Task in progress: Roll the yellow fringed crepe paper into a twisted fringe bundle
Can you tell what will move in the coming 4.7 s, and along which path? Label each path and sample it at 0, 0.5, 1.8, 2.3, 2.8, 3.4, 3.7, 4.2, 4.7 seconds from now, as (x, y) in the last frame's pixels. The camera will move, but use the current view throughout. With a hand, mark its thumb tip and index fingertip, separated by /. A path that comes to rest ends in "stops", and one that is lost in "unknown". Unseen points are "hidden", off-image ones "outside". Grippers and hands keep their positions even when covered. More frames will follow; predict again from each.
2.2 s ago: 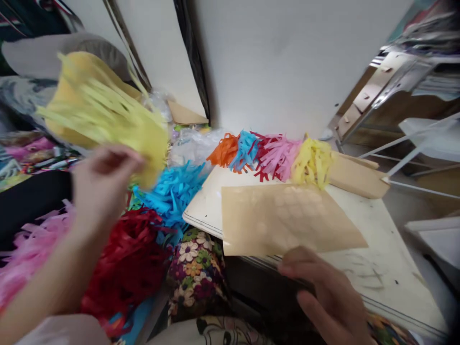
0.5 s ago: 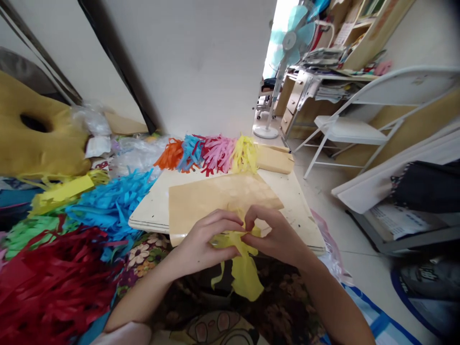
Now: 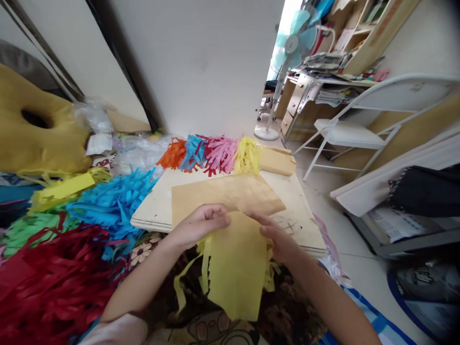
yellow fringed crepe paper: (236, 264) (219, 274) (223, 235) (229, 204) (250, 200) (247, 204) (245, 212) (239, 207) (238, 205)
left hand: (232, 220)/(226, 224) (228, 216)/(224, 220) (181, 307)/(211, 287) (182, 201)/(182, 202) (197, 201)/(197, 187) (233, 204)/(232, 204) (229, 225)/(230, 229) (234, 222)/(233, 226) (234, 195)/(226, 203)
right hand: (257, 231)/(246, 225) (252, 319)/(215, 291) (262, 219)/(267, 223) (286, 213)/(282, 215) (316, 215)/(310, 206) (257, 216)/(254, 189) (264, 222)/(259, 224) (247, 234)/(240, 219) (245, 204)/(246, 207)

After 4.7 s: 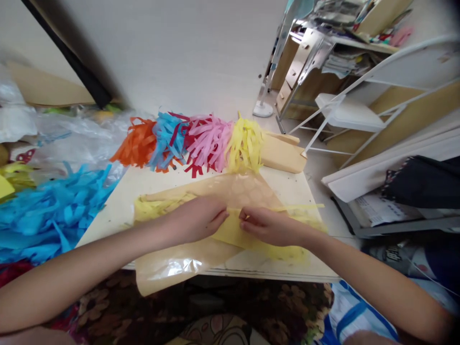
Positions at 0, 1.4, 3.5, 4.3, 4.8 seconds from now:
left hand: (228, 213)/(216, 223) (212, 205)/(204, 214) (222, 206)/(218, 215) (223, 232)/(216, 217) (221, 231)/(218, 215)
right hand: (242, 223)/(244, 227) (249, 207)/(261, 216) (246, 207)/(254, 200) (255, 222)/(243, 213) (230, 269)/(243, 212)

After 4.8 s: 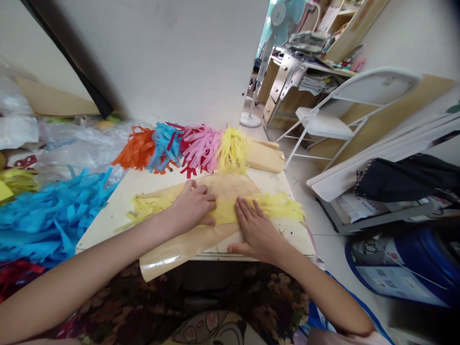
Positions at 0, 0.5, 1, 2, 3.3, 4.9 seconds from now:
yellow fringed crepe paper: (226, 210) (230, 211) (225, 230) (233, 230) (221, 233) (228, 231)
left hand: (213, 222)/(211, 209) (227, 260)/(223, 217) (217, 249)/(214, 251) (219, 221)/(206, 231) (218, 224)/(220, 217) (239, 315)/(243, 287)
right hand: (222, 252)/(232, 205) (226, 255)/(237, 206) (230, 256)/(232, 231) (248, 228)/(259, 240) (208, 265)/(220, 228) outside/(197, 311)

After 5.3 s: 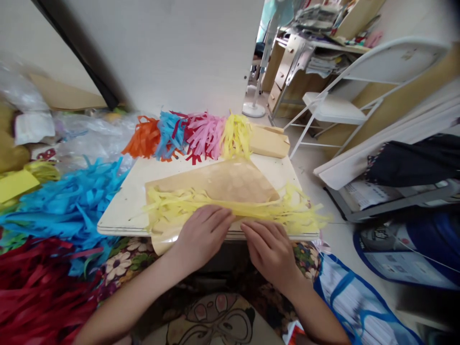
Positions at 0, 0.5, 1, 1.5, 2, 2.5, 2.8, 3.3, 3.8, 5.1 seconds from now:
left hand: (226, 226)/(235, 217) (227, 206)/(221, 211) (220, 204)/(216, 212) (219, 203)/(222, 208) (224, 213)/(224, 216) (221, 207)/(217, 212) (217, 205)/(214, 213) (215, 201)/(209, 211) (214, 202)/(210, 211) (224, 207)/(221, 211)
right hand: (253, 235)/(243, 230) (247, 209)/(248, 215) (254, 208)/(258, 213) (252, 207)/(250, 209) (253, 218)/(247, 219) (248, 210)/(248, 217) (253, 204)/(259, 212) (251, 204)/(261, 209) (256, 204)/(260, 209) (254, 215)/(245, 203)

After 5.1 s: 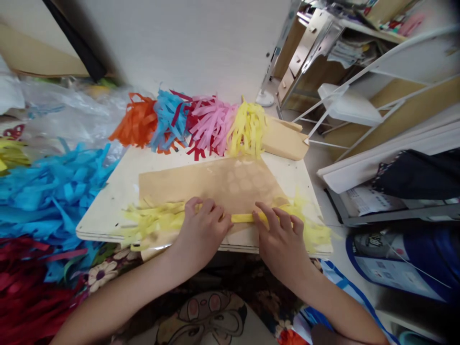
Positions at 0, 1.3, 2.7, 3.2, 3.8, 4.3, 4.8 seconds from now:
yellow fringed crepe paper: (242, 218) (230, 215) (235, 215) (231, 213) (231, 217) (234, 217) (236, 213)
left hand: (230, 218)/(226, 221) (218, 216)/(218, 220) (218, 208)/(207, 216) (219, 217)/(220, 221) (215, 233)/(223, 220) (217, 234)/(216, 233) (219, 210)/(217, 212)
right hand: (263, 228)/(253, 213) (240, 217)/(242, 223) (263, 216)/(264, 219) (247, 220)/(244, 221) (235, 231)/(224, 211) (259, 226)/(251, 213) (257, 212)/(256, 213)

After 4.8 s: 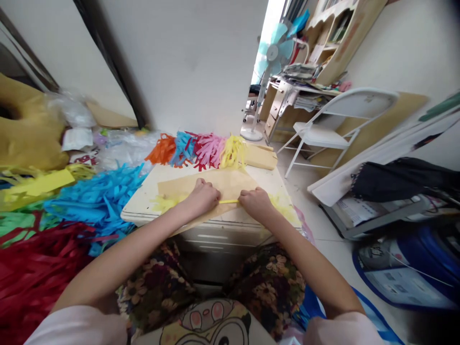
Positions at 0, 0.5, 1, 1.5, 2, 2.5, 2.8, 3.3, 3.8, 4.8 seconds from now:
yellow fringed crepe paper: (229, 201) (228, 200) (228, 180) (226, 342) (217, 304) (231, 278) (232, 295) (237, 324) (236, 319) (253, 318)
left hand: (216, 198)/(215, 202) (220, 201)/(216, 201) (212, 175)/(210, 180) unknown
right hand: (243, 200)/(243, 203) (241, 198)/(241, 200) (244, 186)/(242, 187) outside (229, 300)/(231, 295) (250, 300)/(250, 291) (256, 302)/(255, 299) (262, 302)/(254, 316) (248, 315)/(262, 336) (288, 319)/(270, 313)

